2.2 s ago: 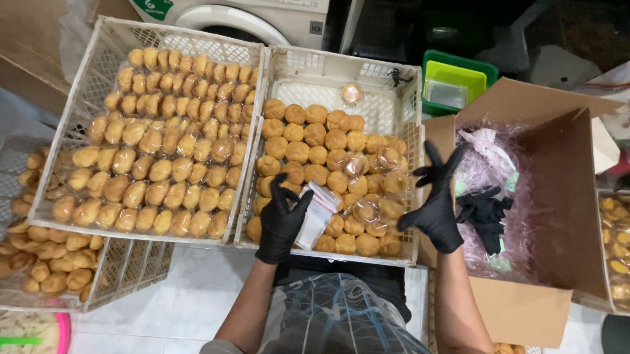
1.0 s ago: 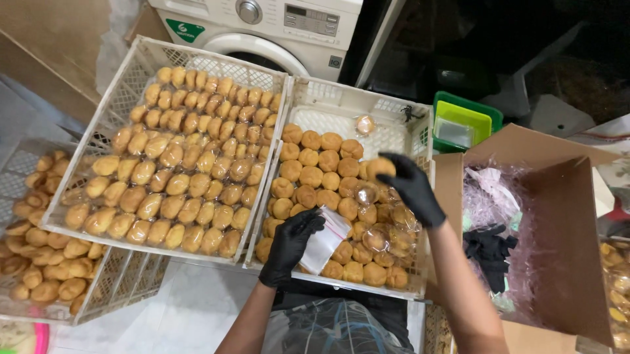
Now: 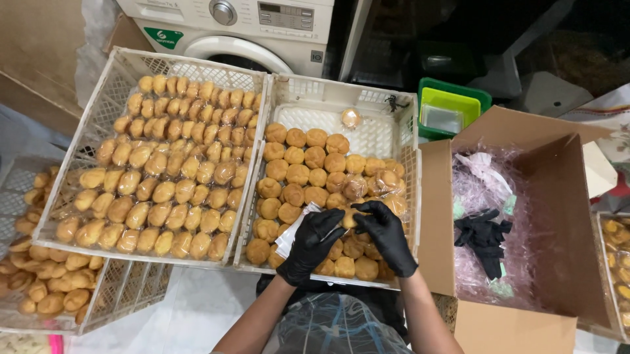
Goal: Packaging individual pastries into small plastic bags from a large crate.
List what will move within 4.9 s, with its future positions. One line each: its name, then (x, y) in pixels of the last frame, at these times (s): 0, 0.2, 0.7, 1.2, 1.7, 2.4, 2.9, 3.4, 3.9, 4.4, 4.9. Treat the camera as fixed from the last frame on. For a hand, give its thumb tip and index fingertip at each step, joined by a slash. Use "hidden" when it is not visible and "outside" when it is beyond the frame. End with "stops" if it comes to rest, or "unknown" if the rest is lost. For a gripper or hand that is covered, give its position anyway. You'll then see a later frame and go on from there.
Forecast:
round golden pastry: (350, 217) (349, 214) (350, 213) (348, 217) (347, 224) (347, 234) (369, 255) (359, 239) (356, 238) (354, 269) (364, 234)
small clear plastic bag: (348, 220) (347, 219) (348, 219) (348, 222) (347, 225) (349, 235) (368, 252) (361, 238) (358, 237) (353, 267) (364, 233)
left hand: (343, 228)/(342, 213) (342, 228)/(336, 209) (343, 230)/(336, 207) (343, 233)/(336, 209) (354, 235)/(348, 216) (364, 240)/(360, 217) (374, 243)/(374, 219) (359, 228)/(365, 209) (356, 223)/(364, 209) (352, 261)/(349, 254) (343, 236)/(302, 189)
right hand: (352, 217)/(357, 206) (351, 226)/(356, 207) (349, 225)/(355, 208) (346, 222)/(354, 204) (358, 226)/(354, 216) (360, 234)/(357, 227) (392, 221)/(396, 215) (532, 179)/(540, 173) (370, 246)/(375, 217) (368, 233)/(362, 231) (366, 238)/(363, 198)

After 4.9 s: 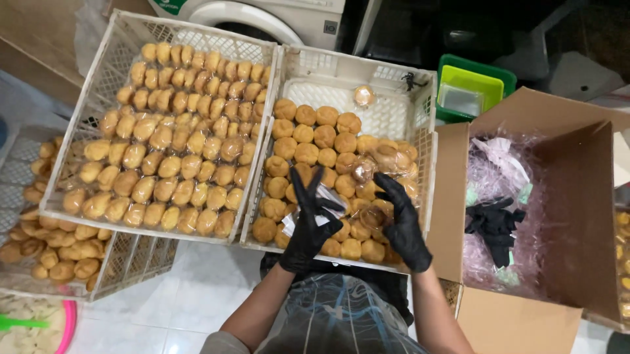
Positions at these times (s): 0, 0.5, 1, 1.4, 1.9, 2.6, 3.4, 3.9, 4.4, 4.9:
round golden pastry: (348, 124) (348, 124) (348, 124) (345, 121) (330, 156) (361, 187) (376, 199) (392, 191) (393, 193) (382, 202)
small clear plastic bag: hidden hidden hidden hidden hidden (355, 191) (377, 204) (393, 196) (394, 199) (383, 206)
stack of plastic bags with red strips: (311, 210) (311, 210) (311, 210) (319, 217) (321, 218) (307, 216) stops
left hand: (352, 219)/(312, 169) (364, 213)/(365, 214) (343, 207)/(339, 196) (314, 213)/(302, 197) (310, 203)/(313, 193) (348, 201)/(349, 181) (379, 216)/(371, 186) (395, 204)/(396, 181) (396, 212)/(393, 183) (390, 212)/(386, 191)
right hand: (376, 222)/(375, 181) (365, 205)/(353, 179) (338, 194)/(386, 143) (331, 121)/(351, 101) (316, 171)/(324, 143) (356, 179)/(371, 172) (374, 200)/(383, 185) (403, 196)/(411, 183) (399, 193)/(411, 182) (388, 207)/(392, 195)

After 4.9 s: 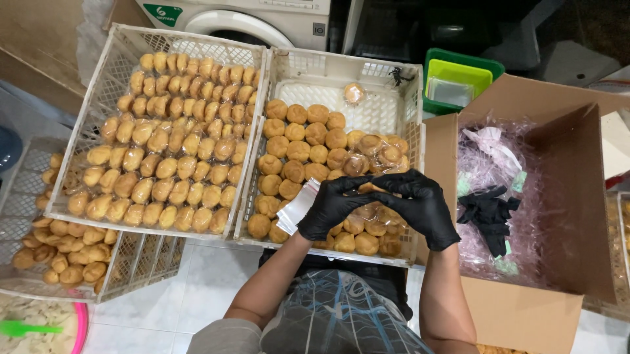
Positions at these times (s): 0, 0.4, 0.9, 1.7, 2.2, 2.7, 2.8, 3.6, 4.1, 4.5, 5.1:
round golden pastry: (370, 189) (366, 192) (362, 200) (359, 208) (357, 212) (356, 199) (358, 201) (355, 218) (362, 212) (373, 212) (369, 204)
small clear plastic bag: (370, 193) (367, 196) (364, 202) (360, 208) (361, 211) (359, 198) (360, 201) (357, 218) (364, 208) (375, 212) (370, 204)
left hand: (379, 199)/(374, 179) (379, 201)/(372, 175) (378, 206)/(372, 184) (373, 211)/(368, 189) (379, 219)/(372, 195) (365, 208)/(358, 178) (367, 209)/(360, 182) (371, 221)/(367, 195) (374, 208)/(373, 182) (381, 206)/(382, 184) (365, 190)/(376, 176)
right hand: (374, 193)/(377, 181) (372, 190)/(375, 181) (371, 202)/(371, 191) (374, 206)/(368, 201) (372, 213)/(363, 209) (361, 202)/(362, 186) (362, 203)/(365, 188) (368, 216)/(360, 215) (368, 191)/(374, 184) (485, 161)/(499, 161) (444, 195)/(442, 171)

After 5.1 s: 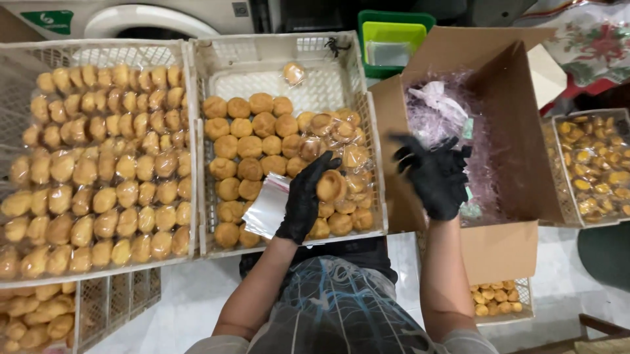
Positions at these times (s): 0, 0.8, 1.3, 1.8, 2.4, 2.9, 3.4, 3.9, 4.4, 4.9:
round golden pastry: (331, 186) (329, 221) (331, 149) hidden hidden hidden hidden hidden hidden hidden
round golden pastry: (282, 106) (282, 106) (282, 106) (280, 107) (277, 198) (305, 167) (315, 168) (310, 180) (300, 179) (297, 187)
small clear plastic bag: (333, 185) (329, 217) (331, 146) hidden hidden hidden hidden hidden hidden hidden
small clear plastic bag: hidden hidden hidden hidden hidden (285, 178) (295, 176) (305, 182) (301, 183) (299, 189)
left hand: (324, 173)/(332, 155) (328, 213)/(328, 204) (276, 196)/(254, 181) (259, 192)/(256, 177) (258, 186)/(257, 181) (286, 184)/(279, 180) (283, 185)/(278, 177) (301, 191)/(295, 182) (303, 193)/(288, 174) (304, 197)/(291, 177)
right hand: (401, 159)/(394, 135) (346, 199)/(336, 198) (338, 129)/(345, 135) (269, 111)/(281, 96) (278, 208)/(265, 191) (306, 167)/(311, 145) (317, 156)/(321, 157) (311, 165)/(311, 164) (303, 181)/(302, 166) (303, 188)/(298, 175)

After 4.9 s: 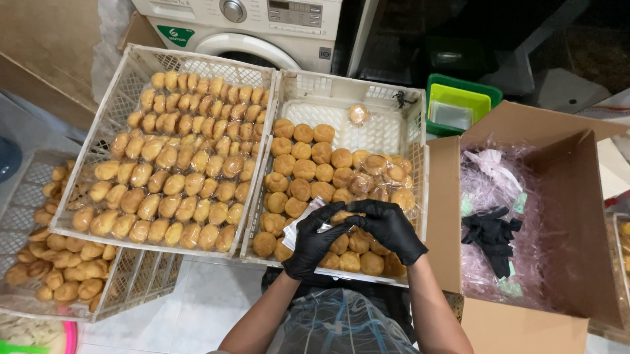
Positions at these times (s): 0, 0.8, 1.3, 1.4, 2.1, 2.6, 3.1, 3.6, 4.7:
round golden pastry: (343, 217) (347, 233) (371, 240) (370, 238) (368, 228) (359, 230) (355, 238) (375, 194) hidden
round golden pastry: (324, 134) (324, 134) (324, 134) (324, 134) (324, 134) (324, 134) (324, 134) (324, 134) (325, 224)
small clear plastic bag: (344, 220) (349, 228) (377, 236) (375, 236) (369, 227) (360, 226) (357, 234) (375, 194) hidden
stack of plastic bags with red strips: (303, 224) (303, 224) (303, 224) (303, 224) (303, 224) (303, 224) (303, 224) (317, 229) (312, 230)
left hand: (346, 229)/(338, 207) (355, 216)/(353, 201) (378, 235)/(380, 213) (378, 230)/(377, 206) (367, 222)/(378, 202) (362, 233)/(367, 214) (348, 237)/(346, 215) (308, 218)/(303, 205) (301, 213)/(302, 205)
right hand: (349, 220)/(347, 207) (359, 209)/(358, 206) (394, 208)/(404, 204) (427, 197)/(439, 192) (433, 221)/(453, 187) (376, 227)/(376, 209) (372, 235)/(372, 238) (349, 142)/(357, 141) (317, 233)/(318, 210)

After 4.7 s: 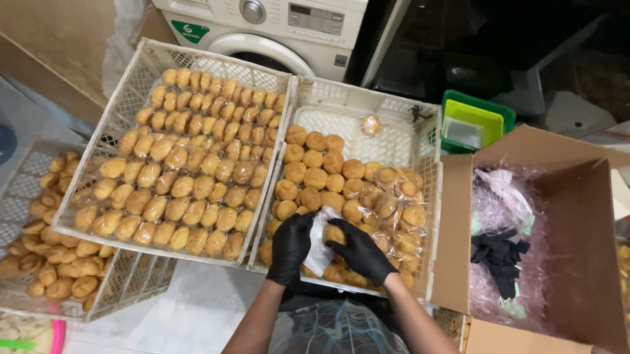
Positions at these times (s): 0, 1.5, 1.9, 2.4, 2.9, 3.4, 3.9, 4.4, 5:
round golden pastry: (335, 235) (359, 226) (358, 236) (353, 250) (356, 251) (367, 258) (380, 255) (378, 248) (370, 251)
small clear plastic bag: hidden (357, 232) (360, 240) (355, 252) (360, 252) (371, 253) (386, 255) (382, 248) (374, 246)
left hand: (311, 222)/(312, 215) (352, 238)/(346, 220) (363, 249)/(357, 224) (372, 262)/(368, 235) (374, 263)/(370, 241) (376, 252)/(376, 231) (388, 248)/(391, 224) (380, 241)/(388, 226) (367, 240)/(373, 232)
right hand: (328, 245)/(329, 221) (363, 239)/(366, 213) (371, 243)/(369, 231) (359, 256)/(356, 247) (374, 255)/(369, 252) (376, 239)/(382, 229) (520, 210)/(509, 218) (427, 251)/(430, 239) (381, 260)/(392, 217)

